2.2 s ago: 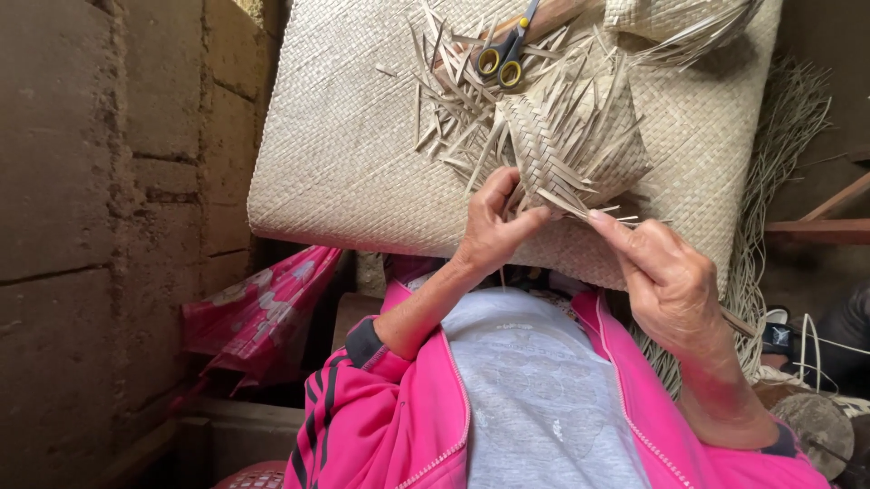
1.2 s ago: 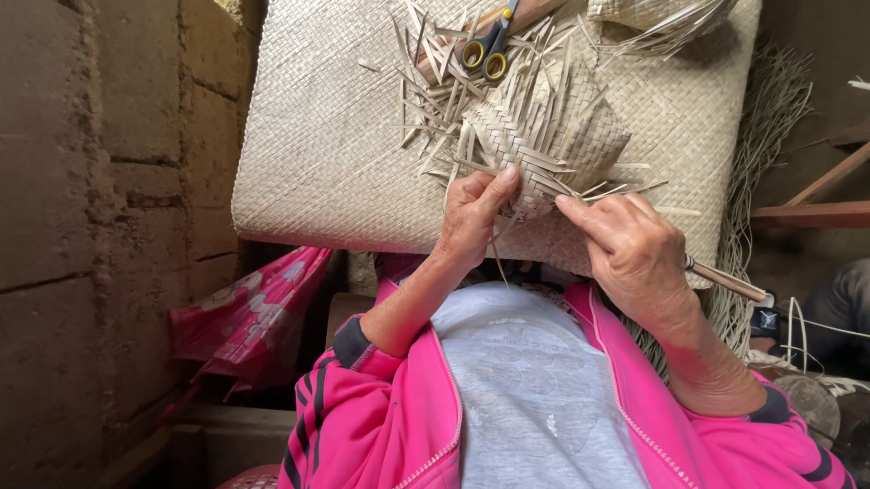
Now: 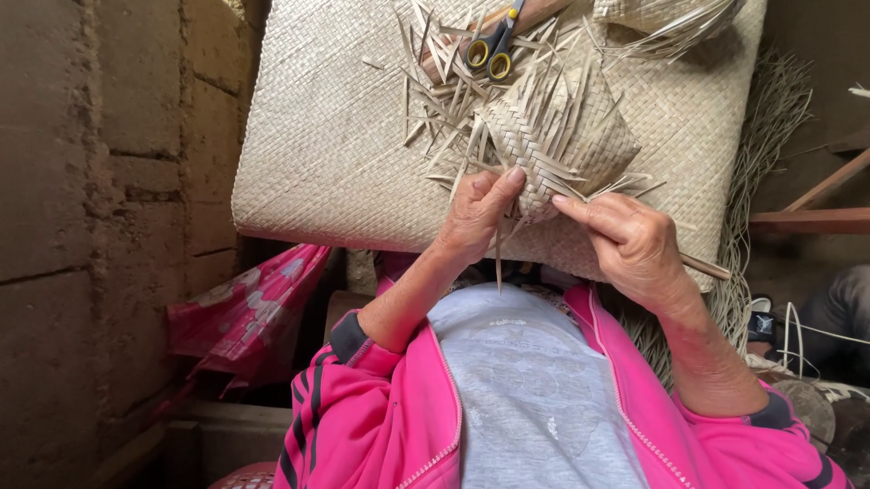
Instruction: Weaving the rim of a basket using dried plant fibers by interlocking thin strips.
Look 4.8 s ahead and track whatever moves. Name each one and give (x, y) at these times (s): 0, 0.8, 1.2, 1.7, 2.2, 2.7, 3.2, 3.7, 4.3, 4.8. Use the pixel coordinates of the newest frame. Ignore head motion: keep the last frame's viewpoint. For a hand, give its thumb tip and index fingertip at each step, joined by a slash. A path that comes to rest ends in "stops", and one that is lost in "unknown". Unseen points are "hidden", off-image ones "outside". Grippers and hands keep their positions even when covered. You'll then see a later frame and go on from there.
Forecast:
thin metal weaving tool: (699, 265) (683, 270) (683, 266) (671, 259) (679, 258) (684, 260) (680, 282) (678, 284) (708, 305) (692, 279)
left hand: (522, 168)/(521, 196) (504, 196)/(520, 170) (529, 209)/(530, 198) (531, 201)/(523, 189) (530, 196)/(524, 184) (526, 194)/(520, 172) (497, 168)/(489, 165) (539, 187)/(518, 201) (525, 163)/(514, 198) (542, 190)/(513, 209)
right hand: (583, 216)/(553, 201) (564, 212)/(545, 198) (562, 213)/(545, 201) (555, 207)/(546, 199) (558, 208)/(550, 200) (568, 206)/(551, 190) (569, 208)/(542, 183) (576, 222)/(539, 197) (606, 240)/(568, 209) (585, 218)/(564, 199)

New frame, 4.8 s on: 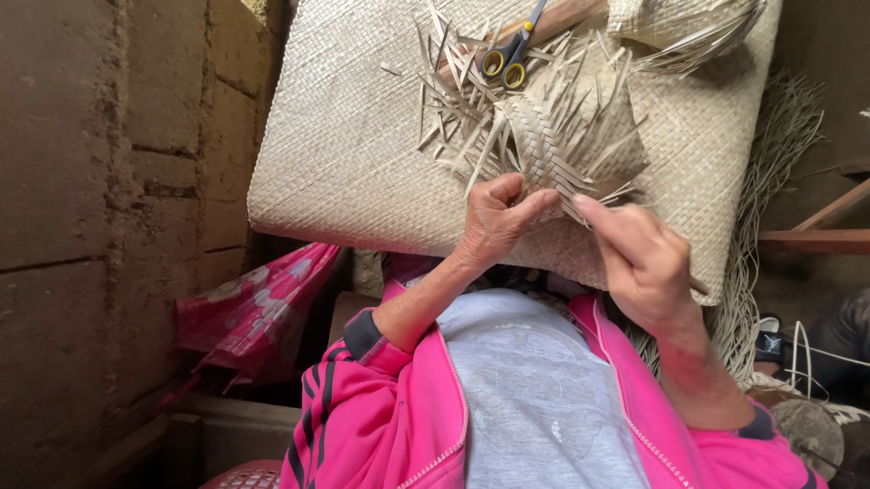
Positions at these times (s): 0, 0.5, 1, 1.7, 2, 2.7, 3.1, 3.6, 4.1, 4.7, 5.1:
thin metal weaving tool: (697, 285) (700, 279) (707, 288) (694, 286) (685, 281) (685, 278) stops
left hand: (551, 195)/(523, 213) (525, 178)/(527, 188) (522, 183)/(526, 190) (527, 185)/(529, 202) (531, 186)/(526, 205) (520, 208)/(529, 196) (522, 203)/(534, 188) (525, 205)/(535, 198) (553, 264)/(555, 251) (527, 205)/(523, 199) (529, 204)/(524, 199)
right hand: (593, 223)/(574, 203) (584, 221)/(552, 197) (588, 235)/(554, 212) (585, 233)/(548, 213) (572, 230)/(544, 214) (568, 216)/(557, 207) (567, 215)/(558, 206) (567, 216)/(556, 207) (560, 219)/(545, 212) stops

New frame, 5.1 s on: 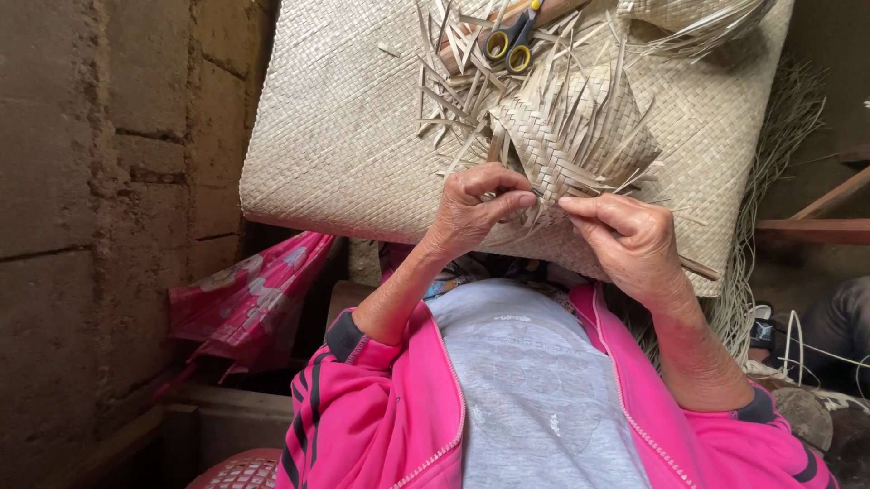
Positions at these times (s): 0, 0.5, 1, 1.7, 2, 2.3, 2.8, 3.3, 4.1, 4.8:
thin metal weaving tool: (696, 268) (699, 271) (702, 288) (665, 295) (686, 310) (704, 333) (726, 362) (727, 341) (727, 300) (733, 291)
left hand: (537, 195)/(532, 190) (534, 203)/(530, 177) (520, 181)/(512, 150) (531, 185)/(528, 190) (541, 184)/(531, 190) (539, 180)/(528, 189) (539, 164)/(534, 171) (568, 185)/(526, 188) (542, 173)/(532, 198) (537, 163)/(539, 178)
right hand: (570, 214)/(559, 204) (574, 212)/(554, 197) (579, 221)/(548, 193) (563, 221)/(535, 193) (591, 236)/(552, 201) (611, 258)/(576, 223) (631, 276)/(602, 241) (636, 264)/(625, 232) (609, 222)/(585, 201) (611, 225)/(580, 202)

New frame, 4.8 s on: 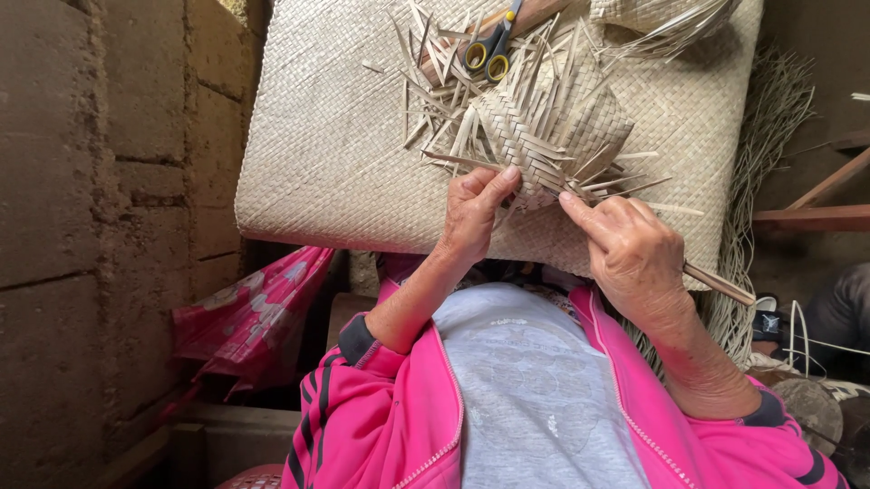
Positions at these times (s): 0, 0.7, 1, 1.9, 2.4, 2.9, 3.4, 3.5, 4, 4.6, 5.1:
thin metal weaving tool: (715, 281) (698, 263) (681, 259) (688, 257) (686, 258) (676, 258) (674, 259) (677, 259) (678, 261) (670, 289) (672, 289)
left hand: (518, 167)/(521, 181) (516, 170)/(515, 190) (523, 171)/(519, 190) (522, 192)/(524, 190) (528, 196)/(528, 190) (527, 194)/(521, 187) (526, 193)/(522, 186) (525, 193)/(521, 189) (524, 196)/(521, 179) (507, 189)/(496, 183) (533, 189)/(521, 195)
right hand: (594, 223)/(562, 202) (581, 214)/(550, 198) (567, 206)/(544, 195) (566, 204)/(549, 200) (565, 206)/(548, 202) (559, 207)/(548, 200) (555, 209)/(550, 200) (556, 210)/(549, 201) (560, 208)/(544, 197) (564, 216)/(535, 187) (577, 225)/(543, 194)

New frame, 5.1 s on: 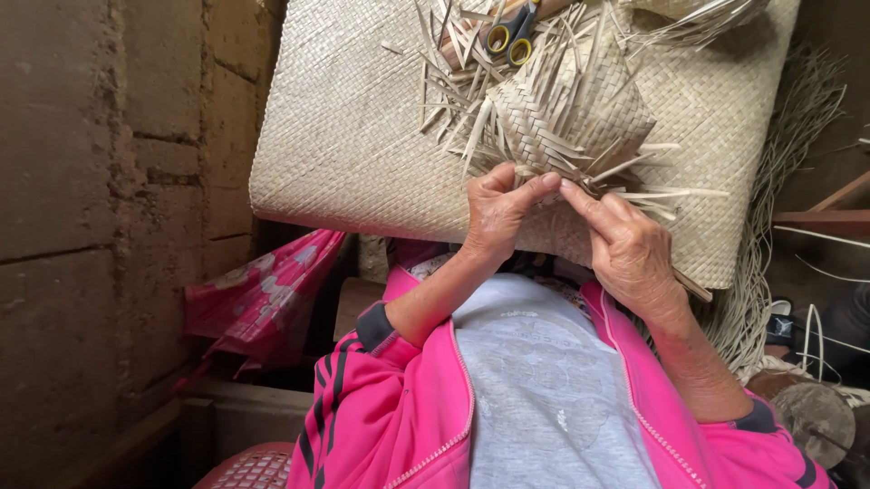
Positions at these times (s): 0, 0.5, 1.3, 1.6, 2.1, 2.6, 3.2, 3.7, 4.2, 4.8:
thin metal weaving tool: (692, 285) (718, 309) (709, 271) (706, 256) (703, 255) (713, 264) (721, 271) (704, 267) (690, 259) (689, 254)
left hand: (551, 180)/(539, 186) (544, 173)/(528, 185) (546, 160)/(507, 187) (532, 158)/(532, 163) (522, 166)/(517, 174) (525, 154)/(526, 166) (536, 161)/(534, 178) (540, 162)/(532, 182) (530, 160)/(526, 180) (528, 179)/(525, 164)
right hand: (595, 218)/(562, 184) (628, 233)/(598, 204) (624, 216)/(619, 191) (600, 182)/(576, 156) (596, 182)/(574, 158) (586, 209)/(557, 187) (593, 211)/(557, 188) (582, 206)/(556, 187) (572, 202)/(552, 187) (572, 191)/(563, 181)

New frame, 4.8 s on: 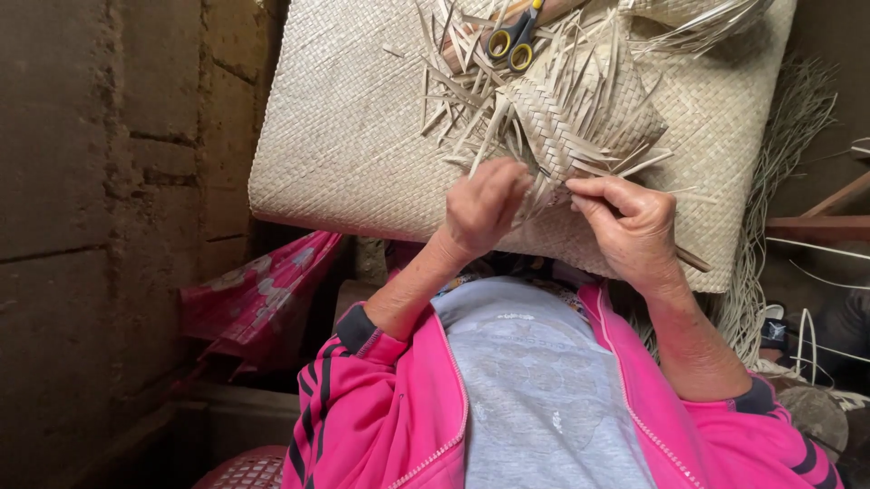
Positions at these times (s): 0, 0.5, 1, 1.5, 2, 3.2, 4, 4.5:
small woven fiber basket: (582, 125) (582, 126) (578, 127) (576, 124) (574, 122) (559, 115) (572, 118) (584, 124)
thin metal weaving tool: (689, 258) (687, 258) (692, 258) (691, 251) (694, 251) (667, 286) (724, 329) hidden
left hand: (531, 182)/(528, 167) (536, 198)/(544, 191) (538, 190)/(531, 183) (541, 190)/(532, 178) (540, 189)/(531, 177) (529, 184)/(524, 198) (540, 167)/(538, 173) (550, 191)/(550, 165)
right hand: (574, 194)/(566, 184) (571, 193)/(563, 185) (574, 195)/(563, 187) (570, 199)/(564, 192) (569, 200)/(562, 195) (561, 207)/(534, 177) (633, 255)/(595, 219) (639, 258)/(625, 225)

